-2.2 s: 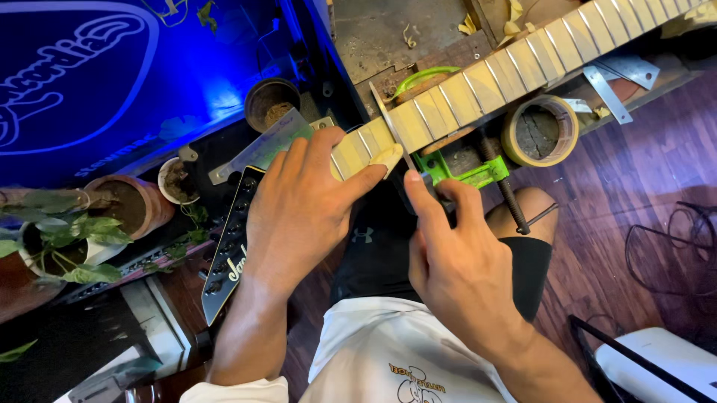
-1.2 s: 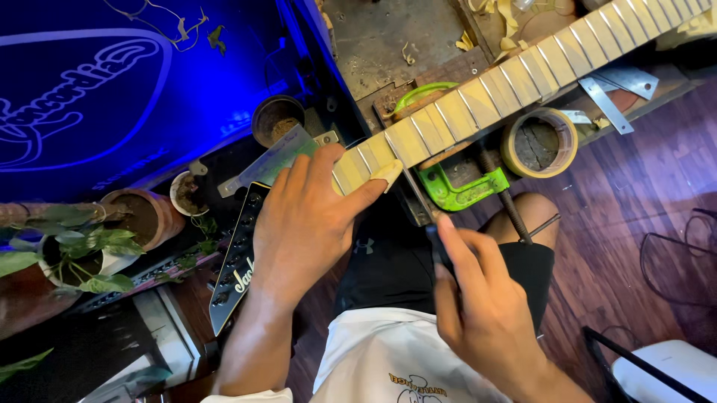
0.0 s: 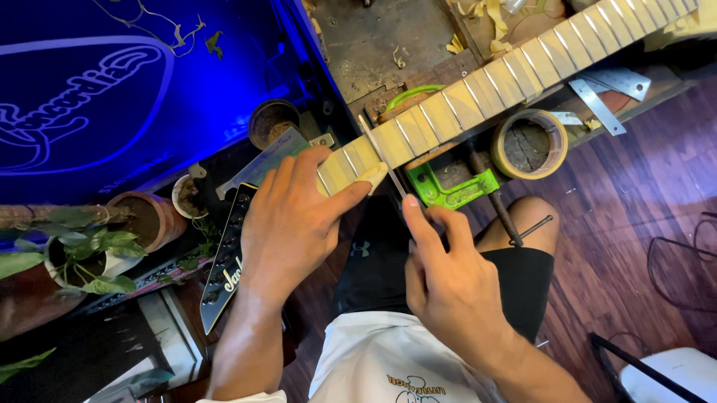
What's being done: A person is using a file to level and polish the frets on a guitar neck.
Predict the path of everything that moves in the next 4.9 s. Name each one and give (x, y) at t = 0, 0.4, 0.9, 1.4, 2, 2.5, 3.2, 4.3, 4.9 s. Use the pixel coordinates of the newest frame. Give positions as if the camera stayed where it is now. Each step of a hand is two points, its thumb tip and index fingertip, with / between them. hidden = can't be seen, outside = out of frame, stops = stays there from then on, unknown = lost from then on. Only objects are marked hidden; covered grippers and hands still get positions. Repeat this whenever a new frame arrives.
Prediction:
fret file with black and blue handle: (402, 194) (399, 187) (388, 173) (387, 173) (415, 219) (423, 232) (392, 166) (398, 186) (429, 247)
masking-taped guitar neck: (441, 116) (441, 117) (436, 119) (434, 121) (437, 119) (434, 121) (427, 125) (436, 121) (434, 124)
left hand: (329, 207)/(363, 185) (333, 205)/(363, 184) (336, 202)/(360, 177) (337, 202)/(361, 180) (336, 200)/(366, 184) (332, 206)/(367, 183) (343, 200)/(361, 181) (330, 209)/(364, 188) (334, 207)/(367, 189)
right hand: (421, 251)/(410, 202) (414, 241)/(411, 194) (403, 235)/(395, 176) (417, 235)/(390, 178) (442, 273)/(417, 226) (448, 286)/(434, 242) (408, 221)/(409, 166) (420, 235)/(418, 184) (457, 298)/(449, 242)

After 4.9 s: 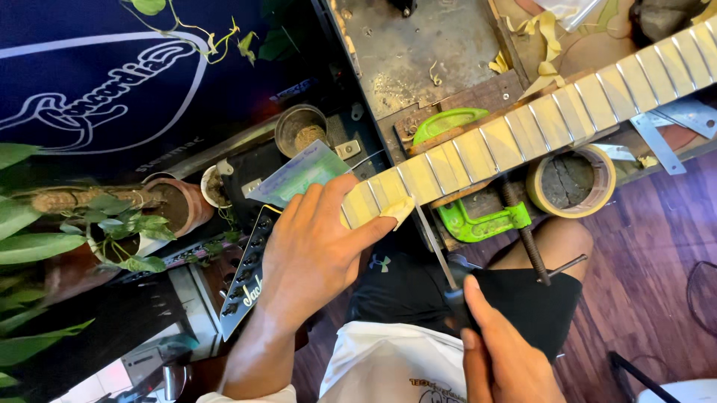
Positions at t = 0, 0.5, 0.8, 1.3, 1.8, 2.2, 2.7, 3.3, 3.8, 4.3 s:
fret file with black and blue handle: (449, 280) (424, 230) (443, 248) (418, 218) (429, 237) (423, 223) (458, 238) (428, 247) (434, 249) (452, 260)
left hand: (356, 232)/(390, 220) (365, 229)/(386, 223) (369, 228)/(382, 225) (365, 233)/(386, 219) (372, 229)/(380, 223) (366, 225)/(381, 219) (372, 224)/(371, 218) (366, 227)/(383, 218) (363, 227)/(381, 223) (368, 222)/(377, 223)
right hand: (473, 338)/(471, 278) (439, 285)/(445, 231) (462, 302)/(465, 248) (429, 275)/(431, 223) (452, 289)/(446, 237) (443, 275)/(440, 222) (475, 292)/(476, 239) (439, 297)/(440, 248) (449, 301)/(449, 250) (472, 311)/(470, 257)

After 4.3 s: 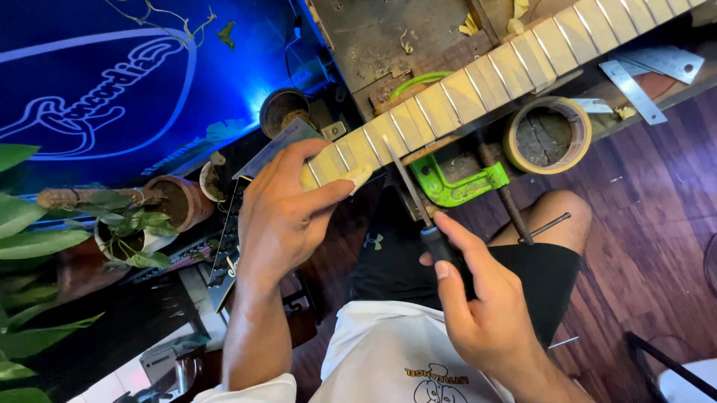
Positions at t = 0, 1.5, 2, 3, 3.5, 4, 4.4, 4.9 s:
fret file with black and blue handle: (425, 218) (406, 207) (417, 227) (418, 238) (403, 204) (389, 182) (405, 226) (386, 170)
left hand: (341, 187)/(350, 187) (346, 189)/(355, 186) (341, 190)/(356, 187) (347, 190)/(352, 181) (347, 189)/(354, 183) (343, 191)/(355, 191) (340, 189)/(346, 189) (338, 192)/(357, 173)
right hand: (445, 266)/(443, 215) (420, 260)/(418, 212) (435, 274)/(434, 228) (439, 299)/(431, 240) (419, 260)/(413, 206) (404, 239)/(398, 188) (426, 281)/(407, 233) (400, 232)/(389, 177)

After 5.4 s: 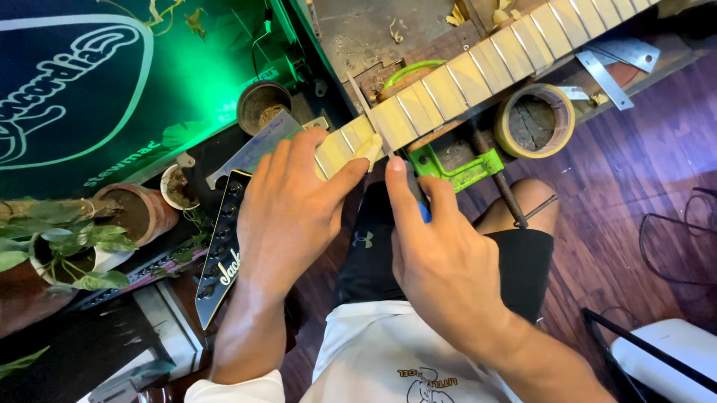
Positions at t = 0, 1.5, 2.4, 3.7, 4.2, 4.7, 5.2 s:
fret file with black and blue handle: (391, 158) (425, 220) (426, 222) (478, 274) (454, 292) (496, 269) (518, 217)
left hand: (338, 179)/(363, 160) (348, 185)/(366, 166) (342, 187)/(365, 172) (354, 177)/(356, 154) (343, 187)/(355, 186) (340, 189)/(349, 185) (341, 188)/(355, 186)
right hand: (407, 220)/(396, 164) (453, 276)/(429, 232) (459, 278)/(432, 239) (486, 311)/(491, 280) (471, 330)/(488, 285) (500, 313)/(528, 268) (514, 267)/(545, 215)

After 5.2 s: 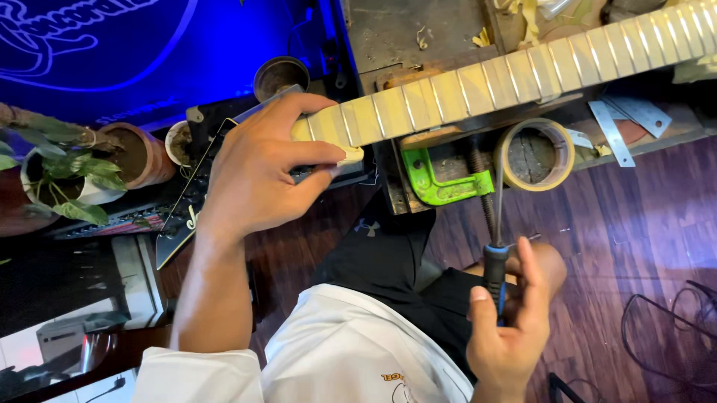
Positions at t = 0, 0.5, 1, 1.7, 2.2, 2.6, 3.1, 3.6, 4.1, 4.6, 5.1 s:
fret file with black and blue handle: (496, 241) (429, 251) (428, 243) (396, 156) (419, 193) (391, 147) (388, 146) (393, 171) (405, 205) (411, 223) (418, 228)
masking-taped guitar neck: (431, 101) (423, 105) (413, 103) (434, 98) (430, 98) (436, 101) (435, 99) (437, 99) (439, 99) (441, 95) (447, 95)
left hand: (328, 162)/(342, 163) (353, 181)/(355, 136) (352, 173)/(349, 163) (327, 155)/(357, 138) (327, 156)/(355, 145) (330, 155)/(365, 142) (342, 151)/(358, 144) (339, 157)/(359, 149) (331, 160)/(360, 150) (338, 150)/(355, 140) (341, 160)/(332, 112)
right hand: (481, 289)/(523, 244) (416, 303)/(450, 258) (420, 295)/(448, 256) (402, 221)/(408, 159) (421, 250)/(442, 199) (399, 217)/(401, 154) (390, 217)/(398, 153) (400, 236)/(407, 178) (413, 267)/(419, 209) (425, 277)/(430, 224) (433, 285)/(439, 229)

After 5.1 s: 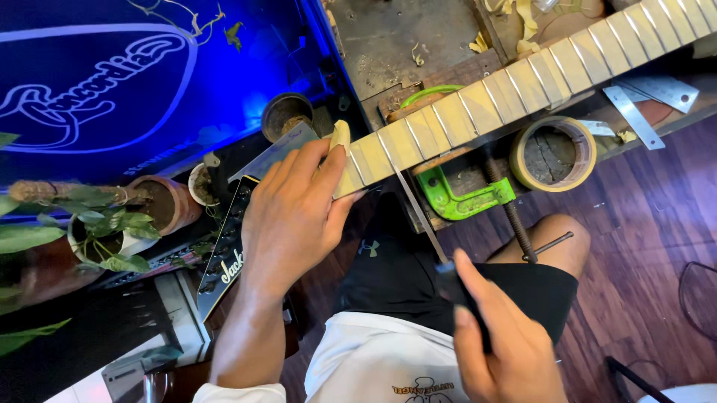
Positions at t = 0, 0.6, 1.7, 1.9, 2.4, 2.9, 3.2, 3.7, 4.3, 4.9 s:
fret file with black and blue handle: (441, 257) (447, 294) (441, 272) (421, 243) (427, 252) (426, 249) (407, 202) (398, 258) (388, 243) (395, 259)
masking-taped guitar neck: (450, 121) (437, 127) (421, 138) (438, 128) (432, 130) (434, 131) (426, 135) (401, 147) (404, 148) (410, 144)
left hand: (355, 198)/(340, 156) (343, 195)/(367, 167) (330, 222)/(330, 202) (347, 203)/(364, 179) (343, 201)/(366, 184) (341, 203)/(367, 186) (352, 198)/(355, 185) (325, 210)/(331, 196) (329, 212)/(340, 192) (325, 213)/(342, 192)
right hand: (466, 314)/(464, 257) (465, 351)/(467, 300) (458, 328)/(460, 284) (436, 295)/(435, 250) (441, 305)/(439, 265) (440, 299)/(440, 255) (420, 267)/(412, 213) (416, 309)/(402, 267) (401, 307)/(395, 251) (409, 313)/(402, 265)

